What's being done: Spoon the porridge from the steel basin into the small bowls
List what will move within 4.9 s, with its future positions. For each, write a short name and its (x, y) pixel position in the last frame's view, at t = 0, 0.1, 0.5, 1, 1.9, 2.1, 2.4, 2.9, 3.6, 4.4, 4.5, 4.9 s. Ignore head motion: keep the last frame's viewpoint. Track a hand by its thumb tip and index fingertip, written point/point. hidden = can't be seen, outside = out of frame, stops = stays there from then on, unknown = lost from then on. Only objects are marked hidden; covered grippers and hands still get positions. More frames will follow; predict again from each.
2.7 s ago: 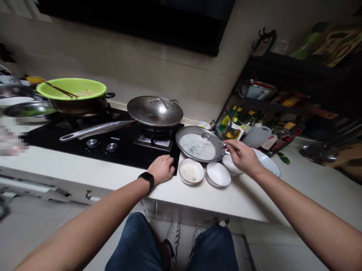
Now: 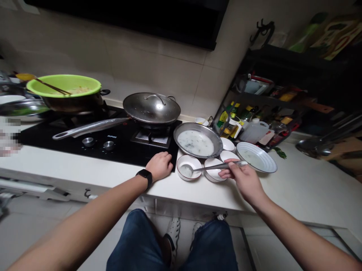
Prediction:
long-handled steel ladle: (212, 167) (212, 168) (223, 154) (221, 138) (211, 168) (217, 161) (227, 142) (223, 147) (212, 165) (222, 147) (221, 160) (212, 170)
right hand: (227, 161)/(224, 163) (227, 158)/(226, 162) (243, 146)/(242, 148) (228, 139)/(227, 137) (228, 159)/(227, 162) (235, 154)/(234, 154) (245, 137)/(242, 137) (238, 156)/(230, 150) (230, 156)/(229, 158) (235, 158)/(229, 152) (236, 166)/(230, 160) (226, 166)/(223, 166)

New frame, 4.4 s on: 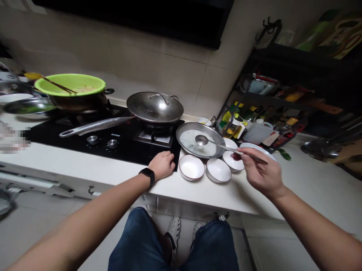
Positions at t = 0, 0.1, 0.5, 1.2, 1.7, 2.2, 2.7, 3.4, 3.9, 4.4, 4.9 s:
long-handled steel ladle: (225, 148) (224, 160) (214, 170) (221, 142) (215, 169) (214, 165) (219, 147) (213, 172) (232, 141) (275, 148) (281, 165)
right hand: (238, 159)/(232, 152) (239, 167)/(233, 160) (229, 167)/(226, 166) (232, 147)/(228, 145) (232, 177)/(223, 173) (234, 156)/(233, 159) (227, 154)/(222, 151) (230, 173)/(223, 171) (249, 141)/(244, 140) (288, 154)/(283, 150) (303, 164)/(303, 165)

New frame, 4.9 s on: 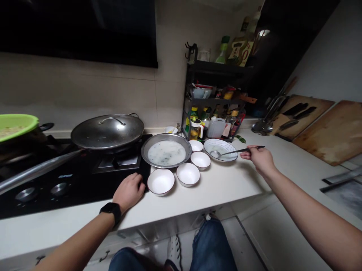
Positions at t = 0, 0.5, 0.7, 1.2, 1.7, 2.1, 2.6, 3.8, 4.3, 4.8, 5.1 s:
long-handled steel ladle: (235, 151) (231, 141) (214, 139) (204, 143) (233, 151) (233, 144) (201, 143) (235, 146) (217, 136) (190, 149) (225, 141)
right hand: (247, 146)/(248, 147) (249, 135)/(247, 134) (229, 132)/(227, 132) (214, 150)/(208, 147) (245, 147)/(244, 145) (249, 140)/(246, 138) (211, 135)/(209, 136) (249, 143)/(247, 141) (232, 130)/(228, 129) (197, 151)/(193, 149) (233, 140)/(229, 138)

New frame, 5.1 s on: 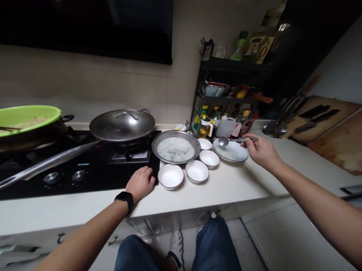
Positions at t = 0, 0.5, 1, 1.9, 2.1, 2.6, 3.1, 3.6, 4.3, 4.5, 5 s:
long-handled steel ladle: (236, 141) (245, 150) (241, 140) (212, 140) (238, 142) (246, 151) (240, 139) (209, 141) (242, 148) (245, 151) (246, 145)
right hand: (246, 140)/(241, 138) (257, 148)/(256, 146) (261, 135)/(258, 133) (222, 147)/(217, 144) (247, 140)/(244, 140) (260, 149)/(259, 147) (261, 135)/(258, 133) (220, 133)/(217, 133) (252, 144)/(248, 145) (258, 147)/(254, 147) (262, 142)/(259, 141)

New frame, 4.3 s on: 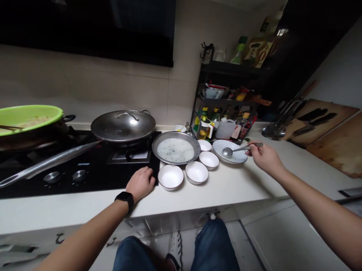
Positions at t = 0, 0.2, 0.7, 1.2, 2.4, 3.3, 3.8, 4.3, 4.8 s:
long-handled steel ladle: (241, 149) (244, 152) (245, 146) (217, 141) (244, 151) (217, 139) (209, 139) (244, 152) (240, 145)
right hand: (251, 145)/(247, 146) (256, 148)/(253, 148) (261, 144)/(257, 142) (233, 135)/(231, 134) (258, 150)/(255, 147) (232, 133)/(230, 132) (219, 146)/(213, 143) (254, 148)/(252, 147) (256, 141)/(253, 139)

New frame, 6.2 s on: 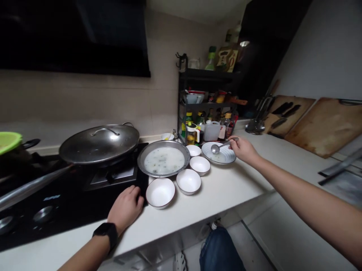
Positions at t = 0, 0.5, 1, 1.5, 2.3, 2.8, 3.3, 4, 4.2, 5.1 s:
long-handled steel ladle: (224, 145) (231, 152) (222, 141) (186, 148) (231, 151) (233, 147) (212, 141) (218, 143) (228, 149) (221, 140)
right hand: (230, 140)/(226, 140) (243, 147)/(241, 145) (240, 134)/(235, 133) (193, 145)/(189, 146) (239, 146)/(239, 146) (248, 142)/(245, 140) (226, 132)/(224, 132) (225, 143)/(221, 141) (236, 145)/(233, 145) (233, 131)/(232, 130)

